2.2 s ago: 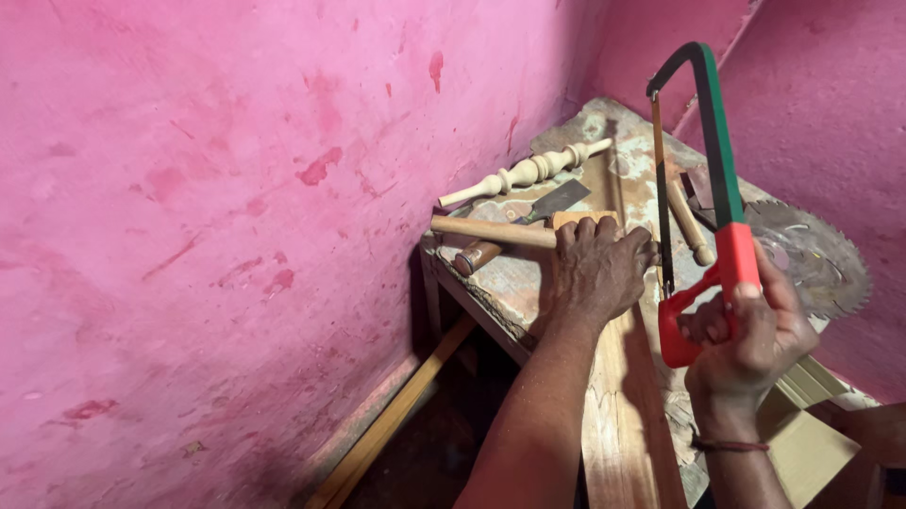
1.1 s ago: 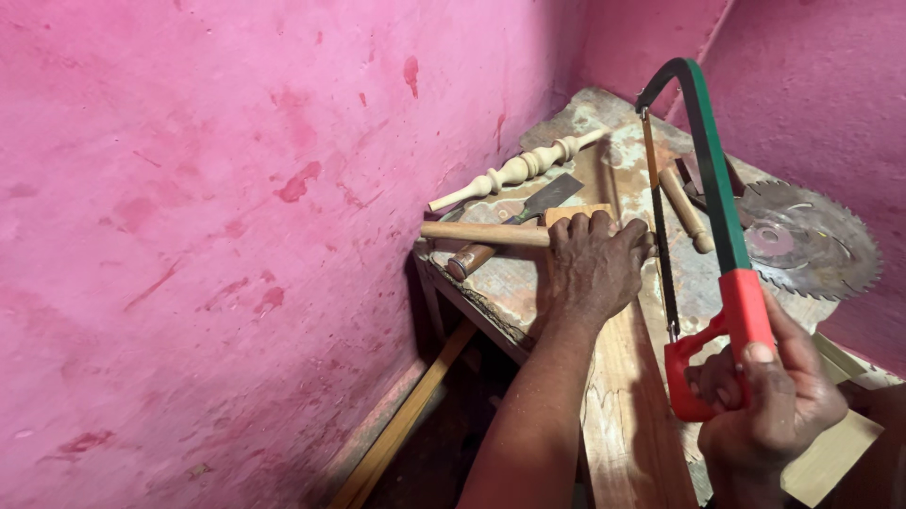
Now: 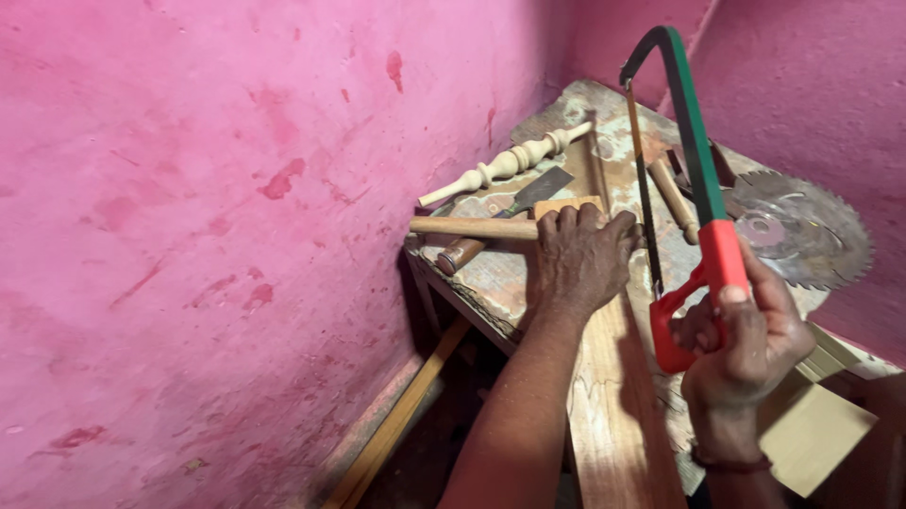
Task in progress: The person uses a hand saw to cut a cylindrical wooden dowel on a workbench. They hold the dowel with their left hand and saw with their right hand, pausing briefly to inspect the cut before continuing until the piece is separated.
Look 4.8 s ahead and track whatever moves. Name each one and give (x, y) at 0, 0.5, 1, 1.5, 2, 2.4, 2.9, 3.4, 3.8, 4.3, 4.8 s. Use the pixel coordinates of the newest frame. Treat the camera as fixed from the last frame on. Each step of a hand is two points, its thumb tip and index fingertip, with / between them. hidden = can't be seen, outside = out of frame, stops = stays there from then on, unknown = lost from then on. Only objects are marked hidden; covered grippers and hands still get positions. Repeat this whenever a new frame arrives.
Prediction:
green hacksaw with red handle: (709, 201) (692, 190) (696, 187) (696, 229) (696, 223) (678, 229) (694, 232) (634, 234) (664, 250) (651, 225) (654, 230)
long plain wooden dowel: (524, 230) (518, 235) (521, 233) (523, 235) (525, 235) (523, 236) (516, 238) (491, 245) stops
left hand: (630, 243)/(628, 226) (626, 247)/(619, 229) (629, 243)/(623, 229) (626, 244)/(622, 227) (625, 247)/(621, 232) (622, 246)/(620, 224) (618, 249)/(611, 233) (591, 251)/(586, 234) (591, 251)/(588, 235) (592, 250)/(589, 233) (585, 251)/(587, 236)
right hand: (735, 289)/(734, 246) (712, 276)/(713, 226) (718, 273)/(716, 233) (727, 325)/(725, 273) (727, 316)/(720, 269) (705, 325)/(706, 274) (687, 332)/(733, 279) (674, 349)/(668, 281) (717, 390)/(694, 331) (707, 337)/(678, 288) (710, 344)/(683, 300)

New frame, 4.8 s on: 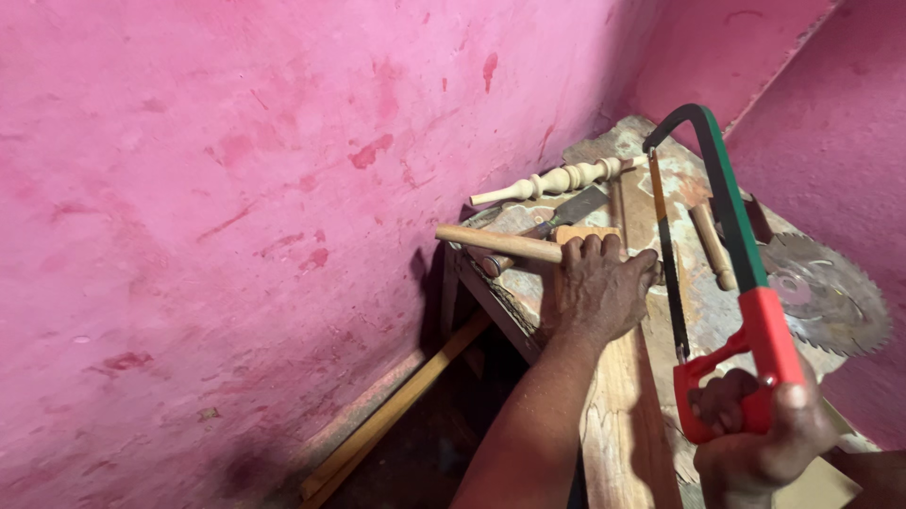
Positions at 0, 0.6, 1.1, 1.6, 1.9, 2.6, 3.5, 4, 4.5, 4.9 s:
green hacksaw with red handle: (746, 266) (757, 313) (753, 267) (753, 248) (764, 288) (761, 284) (740, 222) (759, 273) (748, 259) (739, 216)
left hand: (648, 274)/(650, 260) (658, 264)/(649, 261) (661, 265)/(654, 264) (668, 266)/(657, 262) (667, 263)/(659, 264) stops
right hand: (798, 385)/(757, 339) (808, 460)/(751, 397) (802, 383)/(761, 333) (796, 357)/(759, 317) (810, 411)/(764, 358) (811, 414)/(763, 355) (774, 321)/(737, 292) (806, 399)/(765, 349) (789, 377)/(754, 330) (775, 312)/(733, 285)

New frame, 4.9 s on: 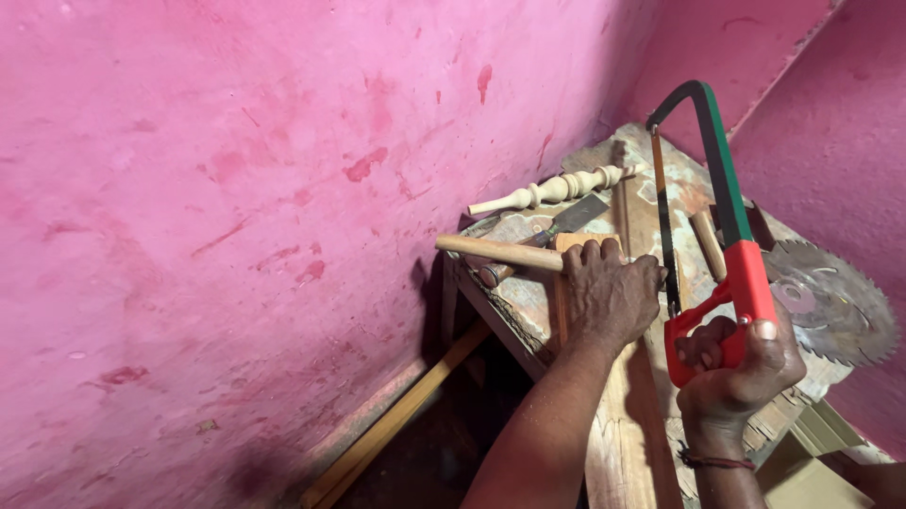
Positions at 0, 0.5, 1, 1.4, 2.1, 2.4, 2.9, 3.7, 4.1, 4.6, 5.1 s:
green hacksaw with red handle: (735, 223) (740, 262) (740, 286) (735, 211) (736, 214) (753, 280) (742, 233) (745, 261) (733, 225) (745, 275) (742, 248)
right hand: (771, 320)/(730, 292) (778, 376)/(741, 337) (788, 408)/(748, 354) (770, 305)/(735, 272) (775, 309)/(739, 274) (799, 404)/(763, 352) (780, 334)/(746, 295) (786, 373)/(750, 330) (768, 319)/(724, 312) (785, 393)/(750, 347) (774, 353)/(738, 321)

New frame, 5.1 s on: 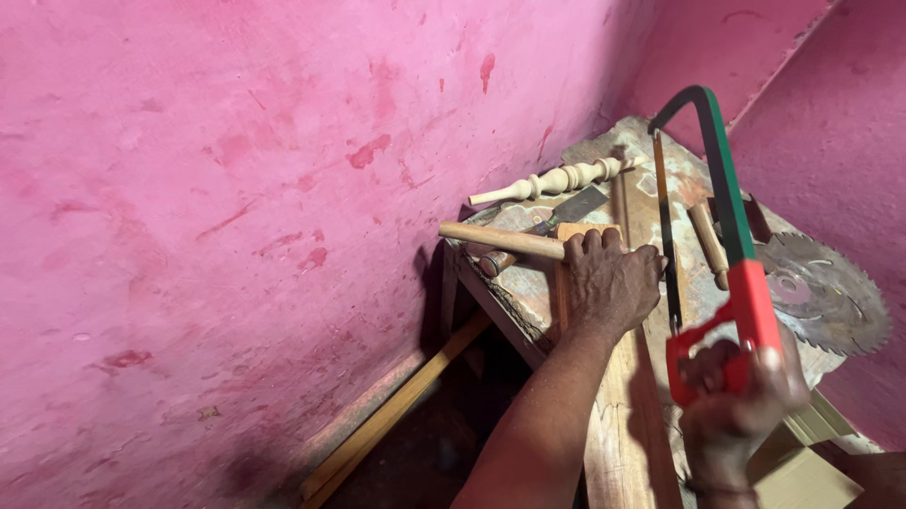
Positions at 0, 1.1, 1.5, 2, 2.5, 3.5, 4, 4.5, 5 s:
green hacksaw with red handle: (738, 242) (729, 218) (727, 261) (721, 212) (726, 247) (725, 219) (729, 221) (736, 265) (726, 212)
right hand: (768, 345)/(733, 314) (763, 311)/(726, 280) (766, 374)/(733, 329) (755, 304)/(716, 281) (761, 346)/(720, 320) (756, 312)/(721, 282) (760, 318)/(724, 289) (770, 374)/(735, 331) (756, 308)/(720, 280)

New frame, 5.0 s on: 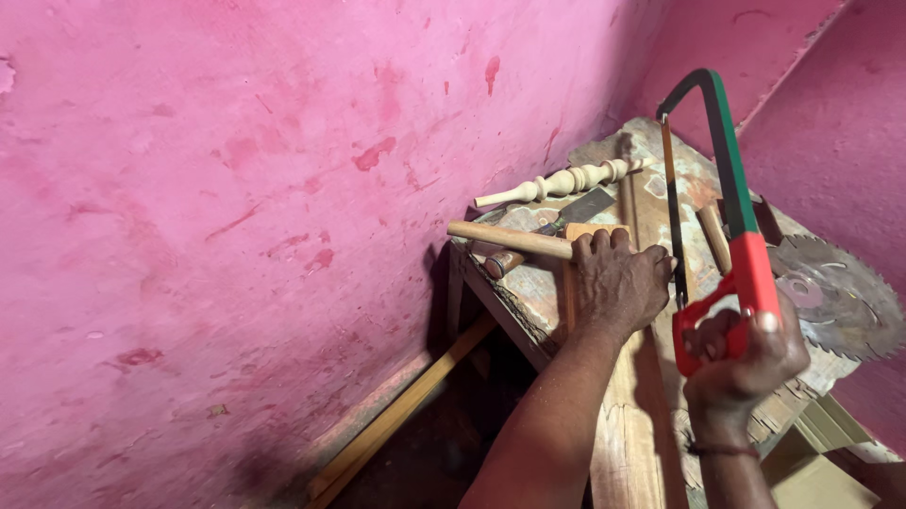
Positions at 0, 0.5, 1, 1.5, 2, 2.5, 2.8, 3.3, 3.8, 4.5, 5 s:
green hacksaw with red handle: (740, 215) (745, 213) (752, 264) (751, 248) (747, 210) (756, 263) (745, 215) (754, 239) (759, 266) (755, 246) (743, 210)
right hand: (771, 312)/(733, 283) (776, 310)/(738, 283) (786, 375)/(740, 353) (782, 355)/(747, 319) (772, 305)/(739, 277) (781, 379)/(741, 348) (772, 311)/(733, 281) (779, 347)/(745, 318) (787, 378)/(751, 339) (784, 350)/(740, 325) (772, 301)/(738, 274)

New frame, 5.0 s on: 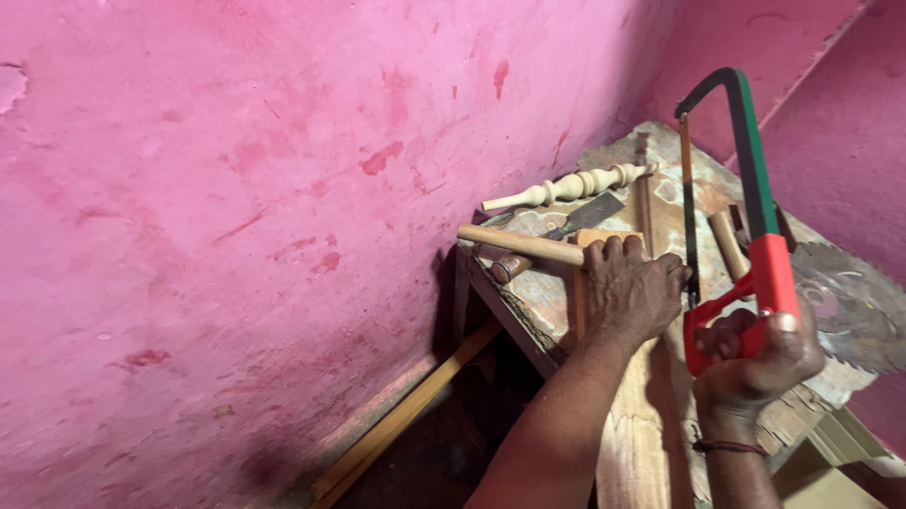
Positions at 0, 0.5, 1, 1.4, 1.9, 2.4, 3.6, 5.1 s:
green hacksaw with red handle: (762, 218) (775, 280) (764, 248) (761, 279) (771, 277) (770, 266) (768, 232) (767, 233)
right hand: (792, 313)/(756, 283) (802, 405)/(765, 367) (793, 351)/(755, 319) (786, 401)/(759, 353) (796, 399)/(761, 364) (800, 380)/(759, 350) (797, 331)/(759, 303) (797, 331)/(763, 303)

